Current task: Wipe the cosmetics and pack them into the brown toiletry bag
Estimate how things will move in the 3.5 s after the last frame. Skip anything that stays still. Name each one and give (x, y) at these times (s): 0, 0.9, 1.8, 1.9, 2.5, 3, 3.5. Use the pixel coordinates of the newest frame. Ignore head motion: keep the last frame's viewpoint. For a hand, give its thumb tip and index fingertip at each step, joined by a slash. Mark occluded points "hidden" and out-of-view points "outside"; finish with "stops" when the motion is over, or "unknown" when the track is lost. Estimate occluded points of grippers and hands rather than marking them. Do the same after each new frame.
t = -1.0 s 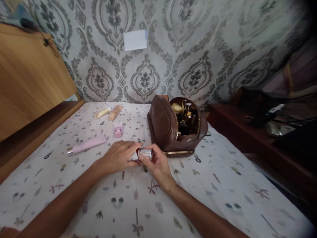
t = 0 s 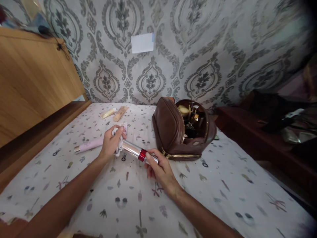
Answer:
silver bottle with red band: (137, 153) (129, 153) (133, 148) (133, 148) (139, 146) (139, 147) (132, 151)
white wipe: (118, 146) (114, 148) (130, 171) (130, 171) (131, 157) (131, 157) (126, 158)
left hand: (123, 126)/(124, 133) (110, 119)/(116, 130) (139, 142)/(139, 144) (138, 142)/(139, 144) (128, 134)/(145, 147) (129, 133)/(138, 138) (127, 132)/(134, 135)
right hand: (145, 152)/(143, 155) (134, 168)/(135, 162) (133, 170)/(135, 161) (132, 171)/(134, 160) (137, 165)/(138, 160) (139, 166)/(143, 157) (136, 165)/(136, 160)

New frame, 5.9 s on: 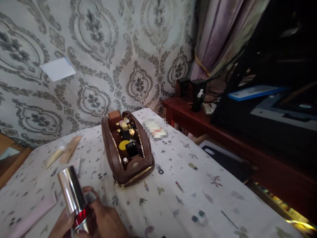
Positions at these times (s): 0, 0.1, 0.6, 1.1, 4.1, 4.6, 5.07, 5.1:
silver bottle with red band: (75, 200) (75, 196) (76, 209) (112, 192) hidden hidden hidden hidden
white wipe: hidden (74, 233) outside (81, 203) (100, 157) (92, 164) (74, 184) (72, 185)
right hand: outside/(82, 209) (75, 236)/(81, 210) (85, 191)/(89, 173) (121, 145)/(128, 135) unknown

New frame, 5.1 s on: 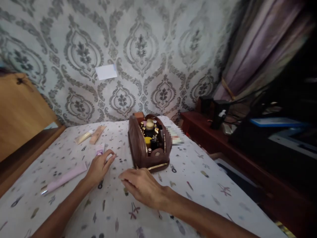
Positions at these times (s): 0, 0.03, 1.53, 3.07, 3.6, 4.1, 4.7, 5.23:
white wipe: (109, 158) (108, 158) hidden hidden (95, 175) (106, 175) (106, 175) (99, 175)
large peach cosmetic tube: (97, 134) (97, 134) (92, 156) (91, 180) (105, 175) (110, 164) (113, 167) (107, 171)
left hand: (114, 155)/(114, 159) (113, 156)/(113, 161) (75, 162)/(77, 158) unknown
right hand: (124, 182)/(121, 185) (122, 182)/(118, 183) (115, 155)/(108, 160) (90, 219)/(96, 184) (108, 195)/(108, 189) (113, 176)/(111, 173) (109, 181)/(114, 175) (107, 184)/(107, 176)

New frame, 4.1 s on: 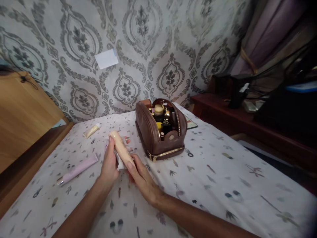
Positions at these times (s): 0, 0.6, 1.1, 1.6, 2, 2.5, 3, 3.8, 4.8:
white wipe: (119, 163) (119, 163) (113, 162) (113, 160) (117, 161) (124, 157) (118, 153) (117, 162) (118, 167)
large peach cosmetic tube: (122, 151) (125, 155) (120, 158) (115, 152) (120, 154) (130, 146) (125, 149) (122, 154) (119, 151)
left hand: (112, 135)/(123, 138) (118, 139)/(126, 137) (105, 133)/(115, 137) (98, 136)/(113, 137) (103, 138)/(121, 140) (130, 150)/(130, 143) (117, 143)/(121, 139) (110, 137)/(118, 141) (117, 140)/(120, 141)
right hand: (127, 161)/(124, 160) (124, 167)/(128, 162) (122, 170)/(121, 163) (124, 165)/(122, 154) (121, 172)/(124, 152) (131, 161)/(133, 143) (130, 162)/(130, 144) (128, 159)/(125, 163) (122, 168)/(124, 169)

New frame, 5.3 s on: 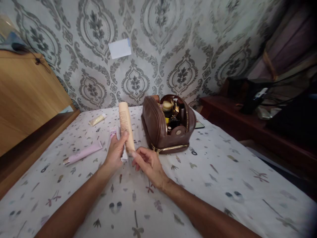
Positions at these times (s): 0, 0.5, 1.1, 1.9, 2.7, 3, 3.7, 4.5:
white wipe: (124, 153) (115, 147) (137, 153) (113, 151) (115, 156) (122, 153) (134, 147) (158, 130)
large peach cosmetic tube: (126, 129) (129, 152) (144, 148) (134, 146) (144, 157) (161, 152) (166, 158) (213, 92)
left hand: (130, 131)/(128, 136) (119, 155)/(121, 145) (145, 160)/(146, 141) (123, 160)/(123, 153) (127, 158)/(127, 149) unknown
right hand: (130, 153)/(135, 161) (140, 144)/(136, 139) (139, 144)/(143, 150) (142, 139)/(144, 141) (150, 169)/(143, 146) (171, 175)/(160, 152) (177, 169)/(173, 141) (231, 63)/(225, 68)

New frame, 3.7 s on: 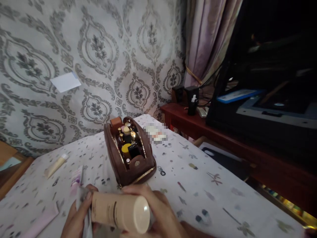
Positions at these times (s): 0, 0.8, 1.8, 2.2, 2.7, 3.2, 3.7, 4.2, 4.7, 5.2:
white wipe: (84, 206) (105, 176) (106, 174) stops
large peach cosmetic tube: (119, 211) (134, 131) (115, 122) (116, 130) (113, 129) (112, 129) (113, 129) (112, 126) hidden hidden
left hand: (94, 187)/(95, 196) (117, 163)/(114, 153) (114, 166)/(115, 155) (114, 166)/(117, 151) (114, 166)/(116, 152) stops
right hand: outside/(118, 190) (135, 105)/(138, 106) (114, 117)/(113, 109) (116, 131)/(114, 124) (114, 129)/(110, 122) (115, 129)/(110, 123) (111, 118)/(111, 117) (111, 119)/(109, 113) (117, 132)/(106, 131) (117, 139)/(110, 137)

